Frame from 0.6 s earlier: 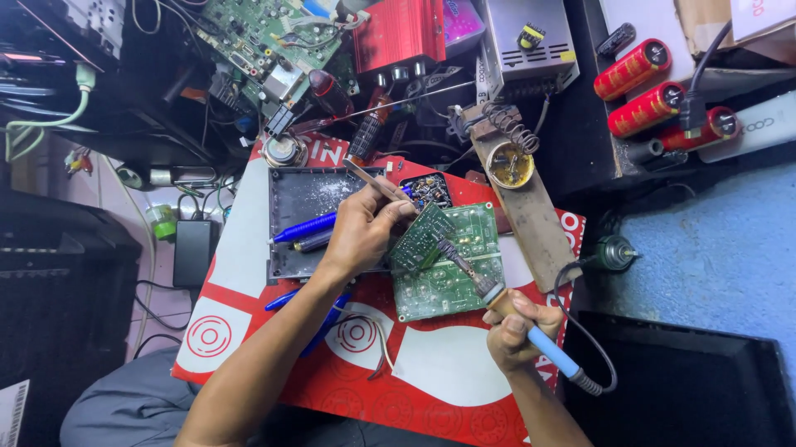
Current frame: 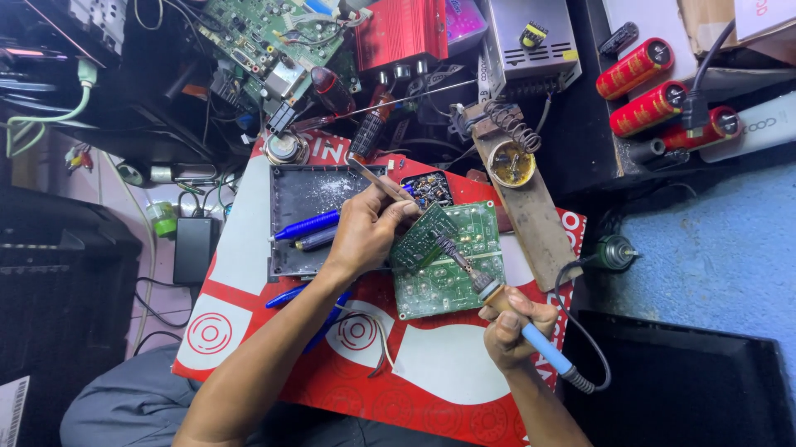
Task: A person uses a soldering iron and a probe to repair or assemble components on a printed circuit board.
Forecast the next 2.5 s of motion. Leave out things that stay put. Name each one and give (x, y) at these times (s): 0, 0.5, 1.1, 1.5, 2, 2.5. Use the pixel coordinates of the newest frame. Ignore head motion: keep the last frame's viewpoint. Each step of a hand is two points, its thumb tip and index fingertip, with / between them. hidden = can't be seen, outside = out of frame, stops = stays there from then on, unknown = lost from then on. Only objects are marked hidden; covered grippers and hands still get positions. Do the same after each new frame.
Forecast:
soldering iron with blue handle: (510, 310) (510, 311) (497, 310) stops
right hand: (512, 313)/(519, 303) (513, 312)/(519, 301) (495, 306)/(495, 304) (483, 313)/(490, 313) (487, 309)/(493, 313) (488, 307)/(493, 312)

